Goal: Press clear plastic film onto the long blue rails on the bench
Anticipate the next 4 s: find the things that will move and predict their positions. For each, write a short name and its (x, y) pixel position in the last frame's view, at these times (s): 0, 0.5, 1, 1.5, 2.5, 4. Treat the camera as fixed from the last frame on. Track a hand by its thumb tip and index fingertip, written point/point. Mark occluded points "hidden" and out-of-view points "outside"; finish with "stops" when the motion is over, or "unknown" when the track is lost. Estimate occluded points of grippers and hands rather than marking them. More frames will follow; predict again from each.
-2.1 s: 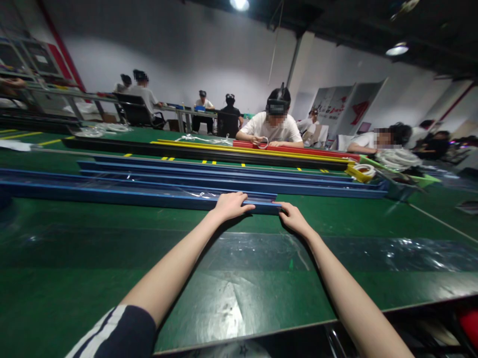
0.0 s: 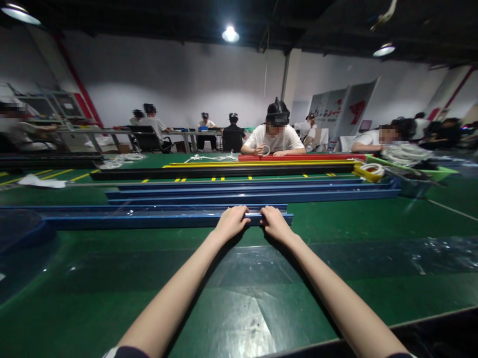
long blue rail with clear film: (146, 218) (148, 220) (159, 218) stops
left hand: (250, 219)/(249, 215) (244, 223)/(237, 218) (250, 222)/(243, 220) stops
right hand: (264, 221)/(260, 219) (273, 218)/(278, 219) (279, 218)/(287, 219) stops

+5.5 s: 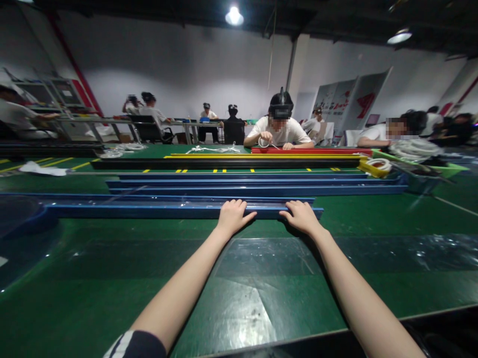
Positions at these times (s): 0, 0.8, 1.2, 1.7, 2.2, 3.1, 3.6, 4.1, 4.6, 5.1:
long blue rail with clear film: (162, 209) (161, 209) (162, 209) (164, 208) (178, 209) (180, 209) stops
left hand: (255, 213)/(244, 211) (255, 213)/(245, 211) (248, 205)/(244, 210) (243, 203)/(240, 209) (250, 208)/(246, 213) stops
right hand: (281, 212)/(286, 212) (278, 212)/(276, 209) (258, 213)/(254, 209) (261, 212)/(258, 210) (284, 213)/(287, 213) (284, 213)/(285, 212) (282, 214)/(282, 212) (268, 217)/(267, 212) (265, 215)/(264, 213) (272, 214)/(269, 211)

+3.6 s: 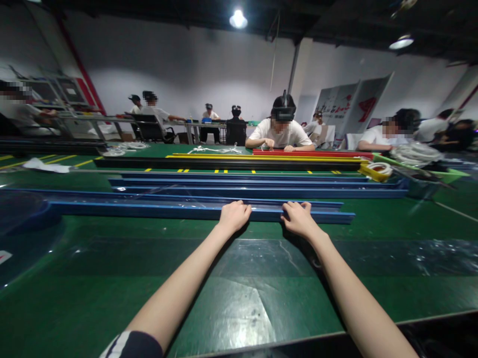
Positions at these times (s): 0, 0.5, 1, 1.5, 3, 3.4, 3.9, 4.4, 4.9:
long blue rail with clear film: (181, 208) (182, 208) (183, 208) (185, 209) (197, 210) stops
left hand: (250, 206)/(246, 213) (249, 205)/(244, 213) (251, 207)/(246, 211) (250, 208)/(246, 212) (250, 207)/(245, 214) (250, 207)/(245, 213) (255, 211)/(251, 211) (259, 215)/(252, 213) (258, 215)/(244, 212)
right hand: (283, 216)/(282, 213) (269, 218)/(267, 213) (266, 216)/(265, 214) (273, 215)/(270, 212) (293, 216)/(289, 215) (293, 217)/(288, 215) (270, 217)/(269, 212) (268, 215)/(264, 213) (268, 215)/(264, 213)

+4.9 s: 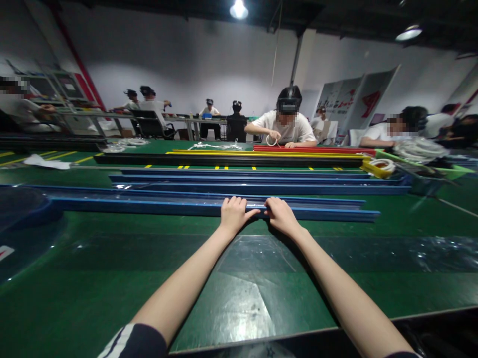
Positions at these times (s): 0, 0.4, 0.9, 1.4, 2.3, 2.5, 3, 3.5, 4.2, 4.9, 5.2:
long blue rail with clear film: (199, 205) (199, 206) (204, 207) (213, 207) stops
right hand: (268, 211)/(265, 209) (271, 211)/(268, 209) (278, 212)/(276, 210) (291, 212)/(288, 211) (273, 213)/(274, 212) stops

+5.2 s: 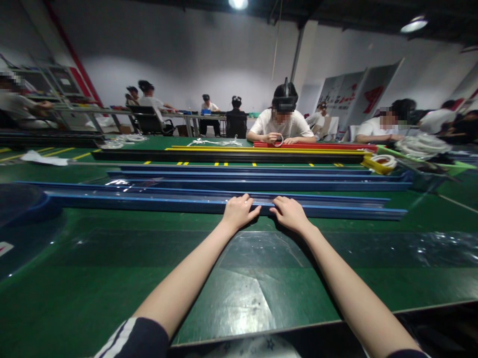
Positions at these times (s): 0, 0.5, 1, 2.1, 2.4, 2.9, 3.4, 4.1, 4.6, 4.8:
long blue rail with clear film: (217, 204) (216, 204) (216, 204) (214, 204) (215, 204) (239, 206) stops
left hand: (260, 207)/(251, 207) (259, 207)/(252, 206) (259, 207)/(252, 206) (249, 198)/(244, 206) (248, 198)/(243, 205) (249, 199)/(245, 205) (256, 204)/(251, 209) stops
right hand: (271, 208)/(272, 207) (271, 209)/(270, 206) (271, 209)/(270, 205) (261, 208)/(261, 206) (264, 208)/(263, 207) (289, 210)/(288, 210) (281, 212)/(285, 209) (274, 213)/(277, 210) stops

